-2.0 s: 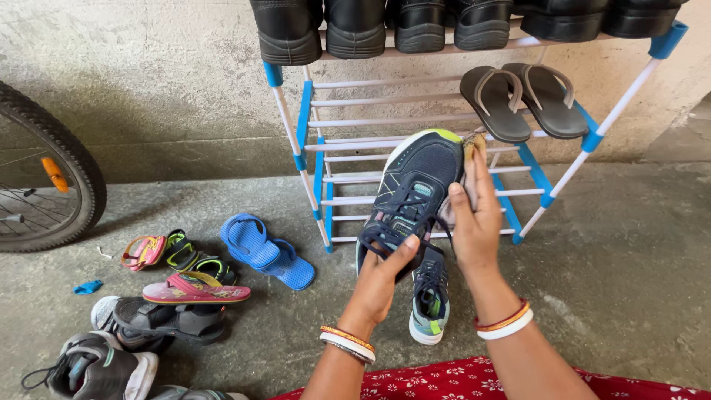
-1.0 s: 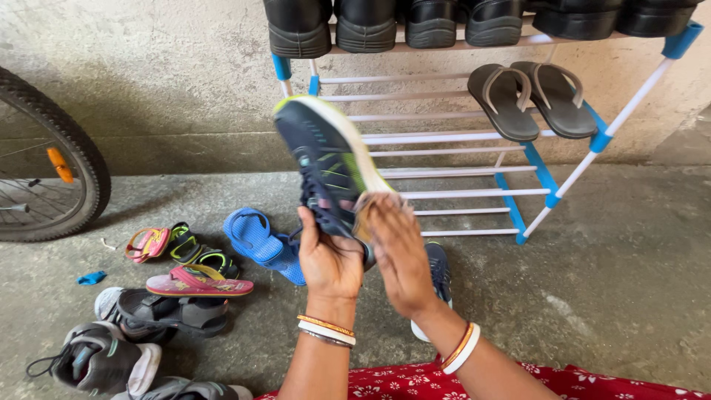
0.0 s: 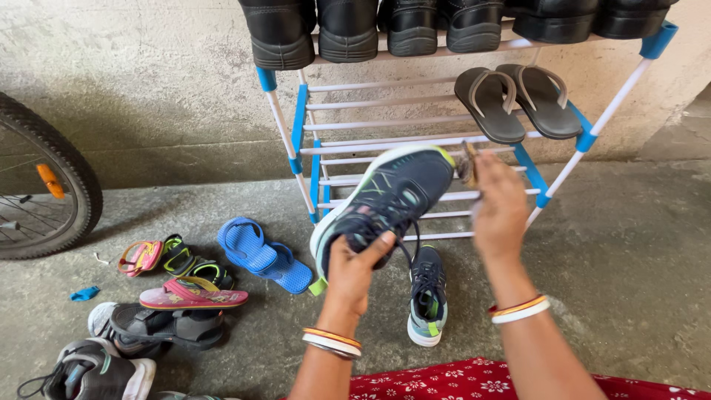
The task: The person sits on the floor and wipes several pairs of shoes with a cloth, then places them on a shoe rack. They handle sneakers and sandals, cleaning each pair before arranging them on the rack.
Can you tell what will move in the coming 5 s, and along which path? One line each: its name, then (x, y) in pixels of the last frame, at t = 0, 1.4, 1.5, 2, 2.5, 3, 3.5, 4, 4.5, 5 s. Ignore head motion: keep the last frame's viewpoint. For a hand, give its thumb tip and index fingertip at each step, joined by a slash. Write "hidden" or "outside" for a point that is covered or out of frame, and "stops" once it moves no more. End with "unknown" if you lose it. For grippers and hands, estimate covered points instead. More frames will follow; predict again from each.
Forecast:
navy and teal sneaker: (381, 208) (423, 206) (427, 209) (417, 215) (365, 208) (370, 215) (398, 219) (360, 197) (365, 195) (361, 235)
pinkish-tan cleaning cloth: (469, 169) (486, 189) (489, 188) (488, 182) (440, 186) (431, 180) (465, 170) (373, 229) (438, 189) (365, 227)
left hand: (389, 238)/(377, 216) (400, 247)/(399, 230) (404, 248)/(405, 232) (399, 241)/(390, 229) (364, 232)/(351, 223) (385, 243)/(370, 239) (371, 235)/(360, 229) (319, 232)/(316, 216) (315, 223)/(310, 218) (407, 280)/(407, 275)
right hand: (486, 187)/(476, 152) (472, 184)/(489, 162) (476, 183)/(490, 163) (476, 179)/(489, 163) (459, 203)/(431, 178) (448, 200)/(424, 177) (474, 191)/(468, 159) (377, 261)/(366, 240) (452, 211)/(446, 194) (390, 237)/(363, 229)

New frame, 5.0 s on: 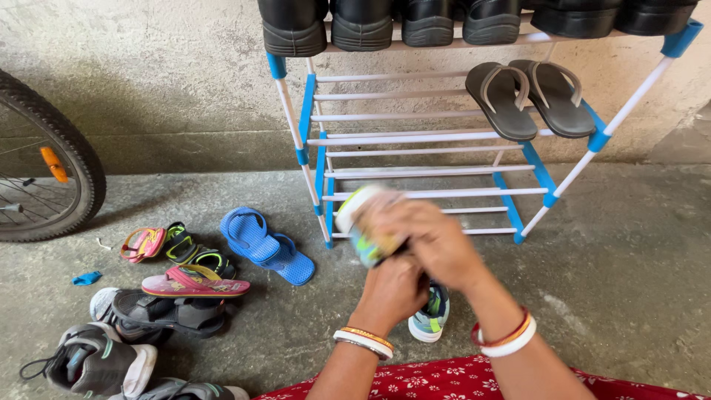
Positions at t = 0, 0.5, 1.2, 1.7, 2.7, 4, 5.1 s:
navy and teal sneaker: (375, 228) (387, 228) (370, 220) (376, 228) (373, 253) (383, 262) (389, 256)
navy and teal sneaker: (430, 311) (430, 311) (430, 311) (430, 311) (430, 311) (409, 238) (429, 252)
pinkish-tan cleaning cloth: (383, 220) (406, 206) (453, 181) (441, 182) (470, 267) (484, 303) (484, 303)
left hand: (422, 275)/(422, 270) (411, 254)/(411, 254) (355, 221)/(337, 231) (368, 226)/(348, 235) (356, 247)/(348, 256) (379, 275)/(377, 273) (389, 292)/(370, 265)
right hand: (408, 231)/(381, 222) (435, 224)/(409, 210) (477, 201)/(453, 174) (460, 212)/(446, 176) (479, 280)/(472, 260) (429, 296)/(433, 263) (440, 297)/(443, 262)

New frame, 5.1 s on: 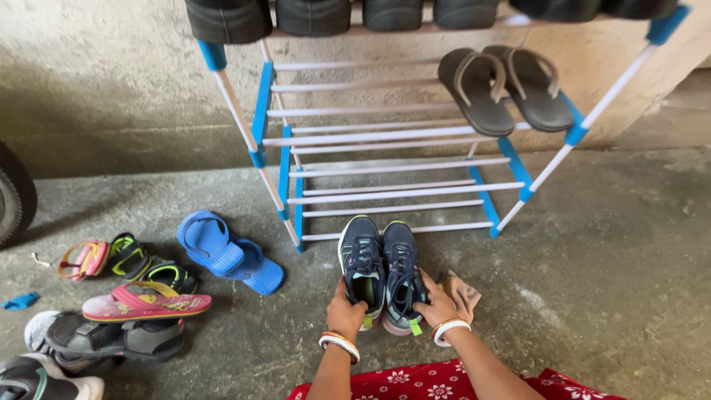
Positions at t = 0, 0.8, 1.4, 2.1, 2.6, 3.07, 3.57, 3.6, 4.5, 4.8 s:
navy and teal sneaker: (362, 264) (383, 222) (390, 138) (386, 109) (386, 106) stops
navy and teal sneaker: (401, 274) (453, 241) (467, 141) (442, 106) (441, 100) (446, 103) stops
left hand: (362, 304)/(341, 275) (390, 282)/(354, 231) (394, 163)/(356, 122) (388, 85)/(369, 90) (393, 76)/(384, 65) (330, 118)/(332, 126) (262, 230)/(272, 246) (259, 233)/(269, 250) (163, 287)/(131, 296) (143, 316)/(124, 326)
right hand: (416, 307)/(420, 268) (468, 274)/(466, 218) (478, 158)/(472, 102) (452, 94)/(440, 81) (452, 81)/(443, 74) (463, 119)/(471, 91) (397, 185)/(394, 172) (386, 191)/(381, 180) (152, 326)/(170, 308) (157, 334)/(187, 326)

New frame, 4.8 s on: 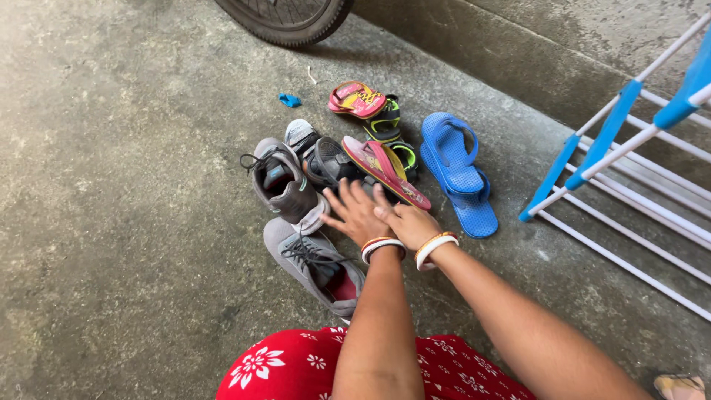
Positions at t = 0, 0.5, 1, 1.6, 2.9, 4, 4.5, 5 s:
gray sneaker with white sole: (287, 186) (283, 175) (306, 165) (445, 212) (559, 307) stops
gray sneaker with white sole: (314, 268) (314, 268) (314, 268) (314, 268) (314, 268) (314, 268) (325, 260) (360, 244)
left hand: (376, 186)/(356, 183) (270, 192)/(268, 211) (307, 213)/(302, 208) (415, 261)/(407, 242) (520, 324)/(506, 302) (299, 266)/(280, 274) (314, 281)/(317, 284) (345, 262)/(339, 261)
right hand: (378, 210)/(391, 217) (344, 188)/(346, 197) (339, 194)/(351, 184) (462, 269)/(469, 234) (552, 343)/(555, 330) (358, 268)/(369, 243) (359, 286)/(359, 257) (402, 278)/(396, 247)

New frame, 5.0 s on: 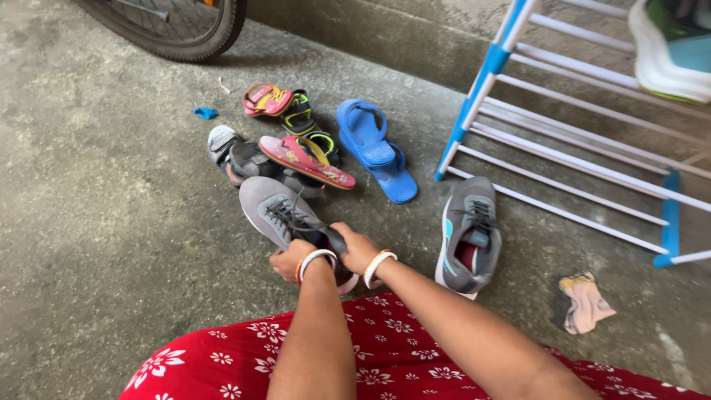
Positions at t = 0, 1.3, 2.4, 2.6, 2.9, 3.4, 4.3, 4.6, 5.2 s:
pinkish-tan cleaning cloth: (584, 302) hidden (583, 285) (579, 290) (609, 298) outside hidden hidden hidden
gray sneaker with white sole: (292, 227) (555, 258) (515, 242) (519, 241) (539, 254) (707, 263) outside outside outside
left hand: (288, 250)/(283, 251) (552, 265)/(532, 248) (516, 257)/(505, 271) (510, 241)/(511, 251) (523, 253)/(528, 254) (634, 289)/(650, 264) outside outside outside
right hand: (342, 251)/(331, 225) (579, 300)/(582, 277) (558, 304)/(569, 286) (561, 315)/(561, 299) (605, 303)/(605, 294) outside outside unknown

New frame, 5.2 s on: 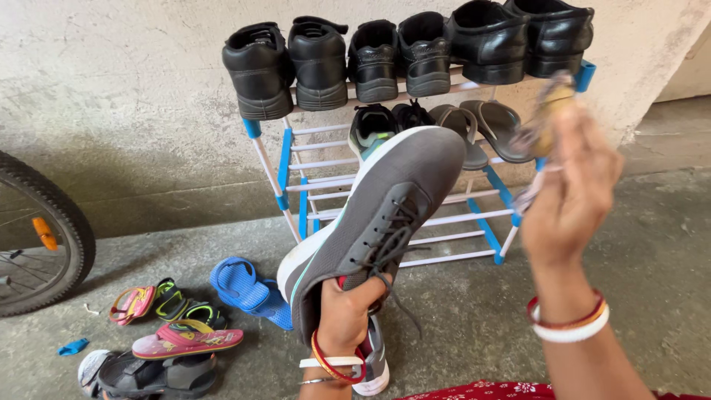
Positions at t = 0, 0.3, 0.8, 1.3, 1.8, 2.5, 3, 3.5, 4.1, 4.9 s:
pinkish-tan cleaning cloth: (544, 128) (422, 187) (393, 223) (375, 240) (427, 207) (466, 173) (346, 269) (391, 220) (438, 180) (413, 194)
gray sneaker with white sole: (372, 228) (374, 239) (364, 249) (357, 250) (383, 235) (376, 226) (387, 214) (373, 239) (379, 254) (368, 223)
left hand: (390, 276)/(382, 243) (406, 284)/(405, 258) (413, 291)/(415, 260) (402, 288)/(403, 258) (386, 278)/(386, 252) (345, 265)/(352, 230) (296, 248)/(351, 236) (307, 251)/(363, 225) (339, 252)/(379, 232) (295, 251)/(337, 226)
right hand: (565, 154)/(564, 117) (451, 206)/(412, 195) (426, 225)/(401, 230) (425, 233)/(392, 227) (439, 228)/(420, 213) (479, 195)/(467, 165) (367, 283)/(339, 273) (409, 236)/(389, 226) (440, 205)/(415, 187) (415, 235)/(403, 207)

